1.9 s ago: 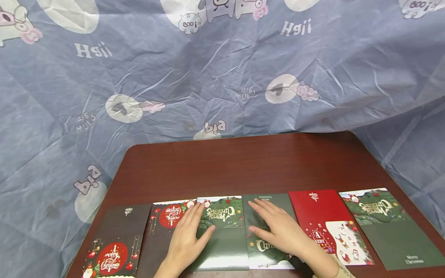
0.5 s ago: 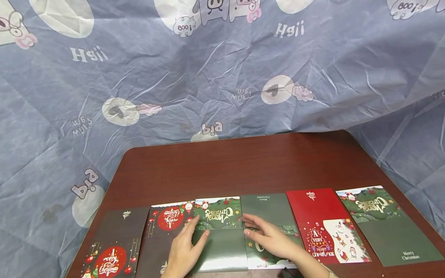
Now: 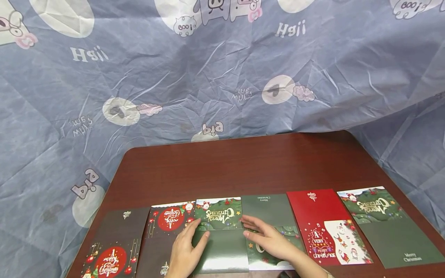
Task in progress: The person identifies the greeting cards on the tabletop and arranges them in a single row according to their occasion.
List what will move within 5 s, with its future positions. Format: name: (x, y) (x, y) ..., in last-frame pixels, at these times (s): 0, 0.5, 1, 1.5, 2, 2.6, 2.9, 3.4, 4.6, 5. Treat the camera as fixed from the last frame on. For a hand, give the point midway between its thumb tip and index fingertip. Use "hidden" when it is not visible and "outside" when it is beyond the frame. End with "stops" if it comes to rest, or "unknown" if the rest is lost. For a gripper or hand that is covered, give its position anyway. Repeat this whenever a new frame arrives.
green Merry Christmas card: (220, 232) (220, 231) (221, 231) (222, 228) (221, 225) (221, 221) (220, 216) (213, 205) (189, 184) (181, 180)
left hand: (209, 226) (204, 225) (199, 223) (199, 223) (198, 222) (198, 218) (196, 214) (190, 206) (168, 186) (161, 181)
right hand: (249, 225) (250, 223) (252, 220) (252, 218) (252, 222) (253, 218) (251, 212) (244, 201) (219, 178) (211, 173)

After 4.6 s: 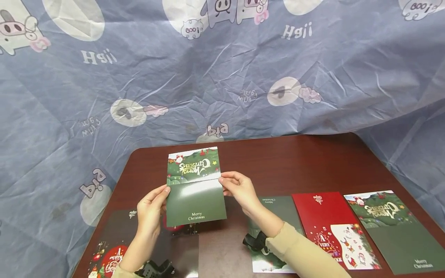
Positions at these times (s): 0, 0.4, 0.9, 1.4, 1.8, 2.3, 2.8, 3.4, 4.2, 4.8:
green Merry Christmas card: (195, 185) (187, 180) (178, 173) (168, 168) (165, 167) (164, 168) (160, 170) (153, 171) (145, 169) (144, 170)
left hand: (174, 187) (167, 181) (159, 174) (150, 169) (147, 166) (147, 167) (144, 167) (137, 170) (130, 169) (129, 169)
right hand: (224, 179) (217, 174) (206, 167) (197, 164) (192, 162) (189, 163) (190, 167) (189, 188) (193, 209) (197, 217)

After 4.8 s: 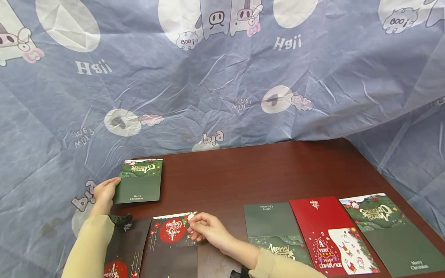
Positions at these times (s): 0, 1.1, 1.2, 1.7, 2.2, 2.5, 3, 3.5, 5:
left hand: (124, 179) (124, 177) (123, 176) (120, 174) (120, 169) (124, 170) (138, 183) (147, 204) (154, 234)
right hand: (194, 225) (201, 233) (202, 233) (203, 234) (204, 234) (202, 234) (202, 234) (203, 236) (201, 243)

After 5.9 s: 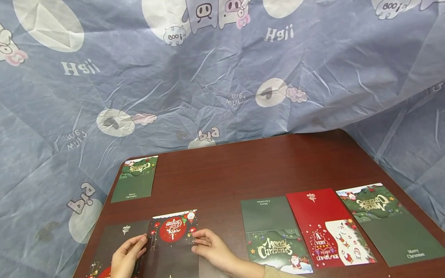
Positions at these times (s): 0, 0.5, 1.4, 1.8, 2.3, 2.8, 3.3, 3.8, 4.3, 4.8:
right hand: (197, 242) (197, 242) (197, 240) (197, 241) (198, 244) (201, 240) (196, 240) (192, 240) (194, 237) (196, 231)

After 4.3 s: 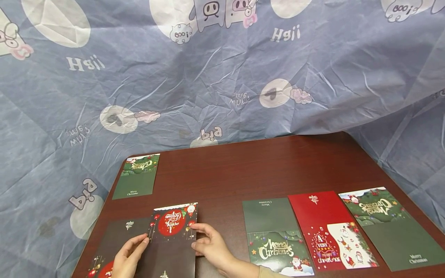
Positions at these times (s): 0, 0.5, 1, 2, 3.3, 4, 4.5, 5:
dark Christmas card with red circle: (170, 242) (171, 238) (173, 232) (170, 208) (170, 180) (174, 177) (176, 177) (176, 173)
left hand: (152, 236) (154, 235) (155, 229) (152, 204) (154, 179) (158, 175) stops
right hand: (196, 236) (198, 230) (199, 227) (195, 210) (192, 181) (194, 177) (195, 174) (195, 172)

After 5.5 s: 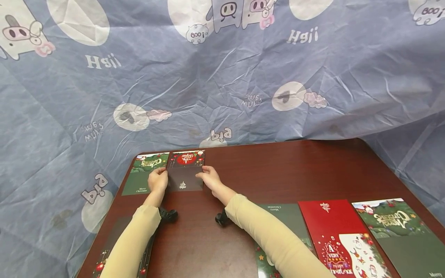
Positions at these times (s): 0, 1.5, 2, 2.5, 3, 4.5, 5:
left hand: (170, 170) (158, 181) (152, 192) (149, 205) (145, 214) (111, 231) (110, 234)
right hand: (203, 170) (203, 183) (200, 189) (195, 199) (192, 207) (180, 230) (177, 239)

